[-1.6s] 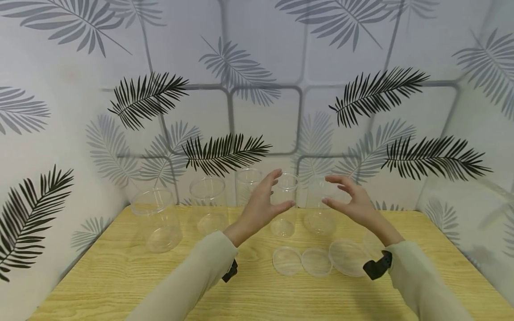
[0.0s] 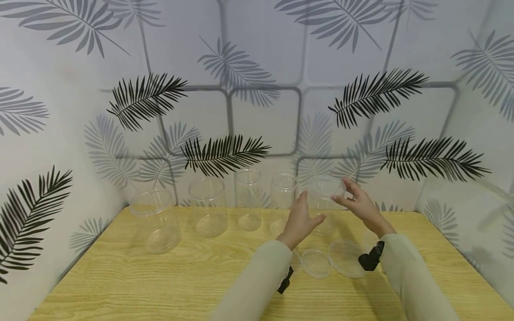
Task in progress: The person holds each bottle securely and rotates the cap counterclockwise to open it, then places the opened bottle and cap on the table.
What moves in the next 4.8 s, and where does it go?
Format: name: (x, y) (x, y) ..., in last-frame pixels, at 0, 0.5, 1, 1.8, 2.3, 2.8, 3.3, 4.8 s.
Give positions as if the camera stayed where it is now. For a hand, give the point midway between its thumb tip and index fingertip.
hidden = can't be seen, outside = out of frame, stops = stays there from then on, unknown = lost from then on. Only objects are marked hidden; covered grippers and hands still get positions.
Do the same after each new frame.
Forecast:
wide clear plastic jar: (322, 210) (323, 210) (327, 212) (322, 217) (310, 223) (287, 228) (270, 231) (265, 233)
wide translucent jar lid: (326, 187) (327, 187) (331, 187) (327, 190) (312, 197) (289, 204) (272, 206) (268, 208)
left hand: (312, 199) (311, 197) (314, 199) (313, 201) (300, 207) (281, 213) (267, 214) (263, 216)
right hand: (333, 185) (332, 185) (336, 185) (335, 189) (321, 197) (300, 201) (283, 203) (274, 202)

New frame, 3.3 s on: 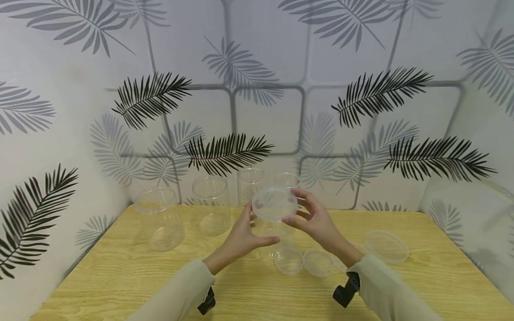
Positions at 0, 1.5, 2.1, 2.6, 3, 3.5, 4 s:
wide clear plastic jar: (273, 229) (268, 232) (269, 237) (267, 235) (264, 231) (264, 231) (265, 236)

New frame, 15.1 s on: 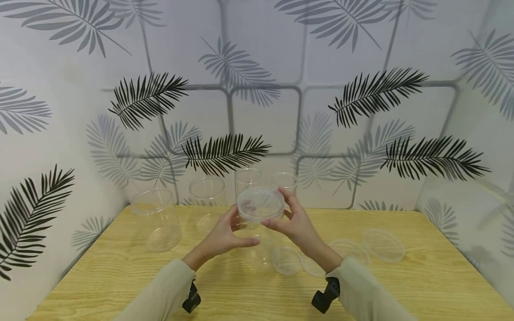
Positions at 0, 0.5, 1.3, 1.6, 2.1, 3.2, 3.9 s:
wide clear plastic jar: (259, 233) (258, 234) (259, 239) (258, 238) (250, 232) (246, 230) (246, 230)
wide translucent jar lid: (260, 204) (261, 206) (265, 205) (272, 196) (298, 196) (324, 215) (325, 223)
left hand: (257, 215) (257, 216) (257, 219) (255, 218) (246, 216) stops
right hand: (271, 200) (270, 201) (273, 197) (280, 192) (303, 192) (321, 205) (318, 212)

